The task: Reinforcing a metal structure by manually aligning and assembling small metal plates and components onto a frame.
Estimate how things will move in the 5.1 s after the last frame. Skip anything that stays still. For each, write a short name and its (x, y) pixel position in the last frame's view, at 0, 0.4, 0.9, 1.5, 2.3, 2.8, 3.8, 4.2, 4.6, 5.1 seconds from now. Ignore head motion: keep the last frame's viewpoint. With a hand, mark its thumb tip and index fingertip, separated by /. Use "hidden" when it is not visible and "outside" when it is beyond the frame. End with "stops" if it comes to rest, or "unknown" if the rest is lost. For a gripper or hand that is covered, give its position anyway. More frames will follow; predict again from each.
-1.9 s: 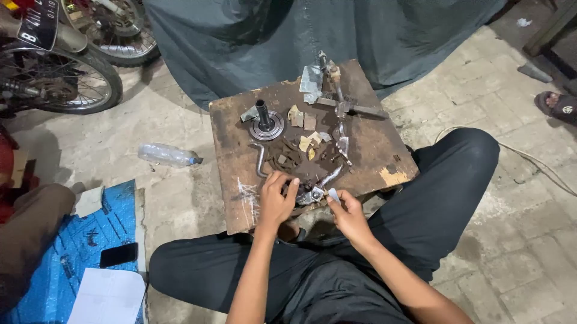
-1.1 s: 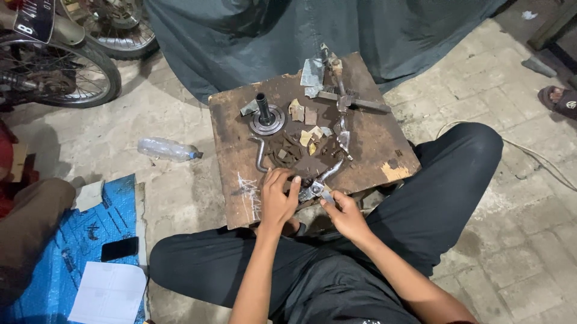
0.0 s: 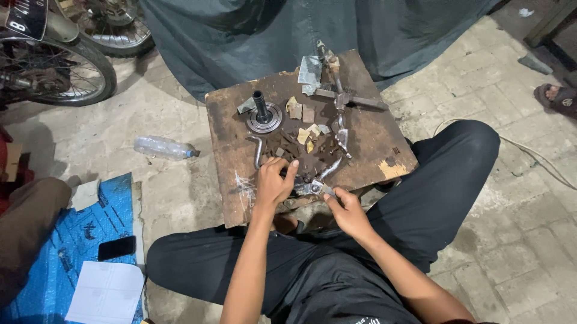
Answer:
left hand: (293, 159)/(289, 175) (297, 159)/(290, 174) (291, 157)/(284, 171) (288, 155)/(284, 173) (288, 156)/(285, 172) (290, 159)/(286, 173) (290, 163)/(288, 171) (290, 166)/(289, 169) (294, 170)/(289, 167) (295, 175)/(288, 167)
right hand: (327, 197)/(326, 208) (325, 199)/(329, 210) (309, 216)/(311, 216) (304, 225)/(301, 202) (307, 228)/(301, 200) (307, 229)/(302, 200) (308, 231)/(303, 199) (308, 233)/(303, 198) (309, 230)/(303, 198) (310, 224)/(305, 201)

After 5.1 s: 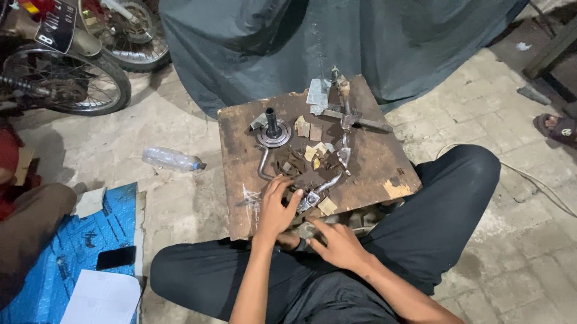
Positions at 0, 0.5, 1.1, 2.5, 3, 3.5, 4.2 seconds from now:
short steel ruler: hidden (330, 206) (335, 196) hidden hidden hidden (349, 180)
left hand: (300, 192)/(293, 184) (300, 188)/(294, 180) (297, 178)/(292, 189) (287, 181)/(287, 193) (288, 186)/(288, 193) (294, 192)/(291, 196) (294, 196)/(291, 201)
right hand: (313, 241)/(309, 218) (330, 208)/(332, 201) (337, 199)/(334, 202) (313, 190)/(316, 192) (316, 190)/(313, 191) (347, 192)/(346, 191) (360, 175)/(359, 173)

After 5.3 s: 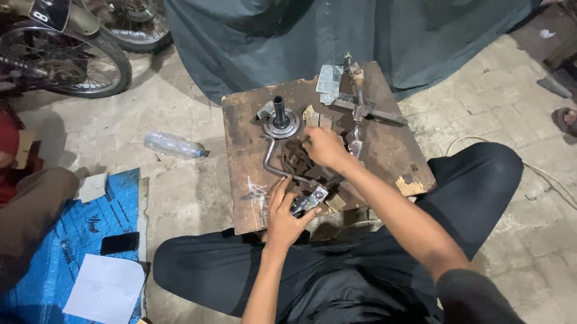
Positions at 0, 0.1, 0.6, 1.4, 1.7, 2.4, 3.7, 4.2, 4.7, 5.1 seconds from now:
small metal plate piece: (304, 140) (305, 143) (325, 162) (317, 180) (318, 184) (332, 178) (333, 191) (331, 196) (322, 184) (310, 181)
left hand: (321, 209)/(301, 196) (320, 208)/(300, 196) (297, 168)/(293, 165) (312, 182)/(313, 180) (322, 190)/(317, 183) (325, 211)/(311, 194) (321, 212)/(310, 193) (320, 207)/(310, 193) (319, 204)/(308, 195) (318, 205)/(305, 197)
right hand: (308, 142)/(310, 145) (309, 146)/(306, 142) (327, 165)/(324, 157) (324, 184)/(321, 177) (322, 187)/(321, 181) (335, 177)/(332, 173) (336, 193)/(334, 192) (334, 199)/(332, 198) (323, 185)/(325, 185) (312, 180)/(312, 181)

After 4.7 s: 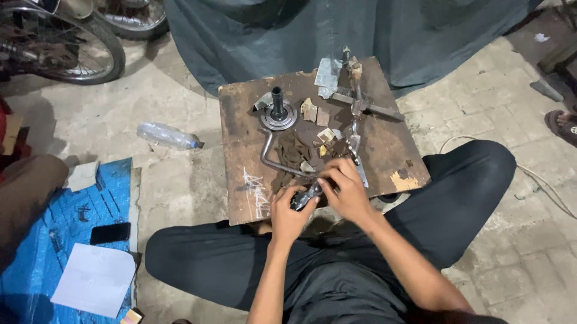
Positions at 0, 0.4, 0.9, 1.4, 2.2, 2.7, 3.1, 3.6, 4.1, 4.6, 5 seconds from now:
small metal plate piece: (318, 177) (307, 175) (309, 173) (310, 174) (310, 172) (310, 173) (310, 174) (307, 173) (337, 164) (361, 136) (360, 134)
left hand: (315, 197)/(304, 188) (314, 198)/(301, 190) (313, 198)/(301, 190) (313, 199)/(301, 190) (314, 199)/(300, 191) (314, 198)/(301, 192) (313, 197)/(301, 191) (313, 197)/(301, 191) (303, 180)/(293, 172) (304, 157)/(292, 176) (305, 162)/(293, 182)
right hand: (319, 178)/(321, 178) (309, 173)/(308, 174) (312, 173)/(311, 173) (317, 175)/(313, 172) (315, 172)/(312, 172) (314, 174)/(311, 174) (314, 175)/(311, 175) (311, 173)/(310, 172) (337, 166)/(335, 161) (360, 138)/(362, 134) (360, 137)/(362, 133)

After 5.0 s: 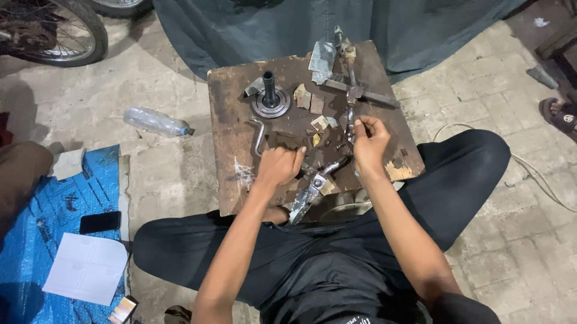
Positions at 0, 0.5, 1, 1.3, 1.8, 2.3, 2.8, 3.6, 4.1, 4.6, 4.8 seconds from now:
small metal plate piece: (358, 120) (311, 167) (305, 166) (308, 163) (310, 166) (309, 161) (310, 167) (309, 167) (303, 171) hidden hidden
right hand: (358, 123)/(359, 119) (315, 168)/(311, 168) (309, 167)/(306, 166) (315, 162)/(310, 162) (316, 167)/(312, 166) (314, 163)/(310, 160) (314, 168)/(311, 166) (316, 167)/(312, 167) (312, 172)/(307, 174) (307, 171)/(305, 174) (307, 173)/(305, 174)

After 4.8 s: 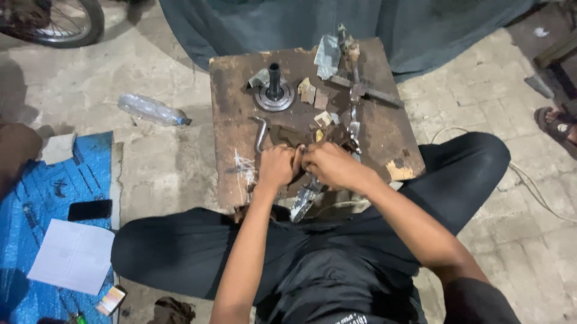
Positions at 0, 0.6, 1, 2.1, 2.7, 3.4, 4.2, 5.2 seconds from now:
right hand: (312, 170)/(309, 171) (309, 172)/(307, 175) (308, 172)/(305, 175) (315, 166)/(312, 167) (318, 169)/(315, 169) (324, 167)/(322, 168) (319, 167)/(312, 172) (318, 165)/(313, 169)

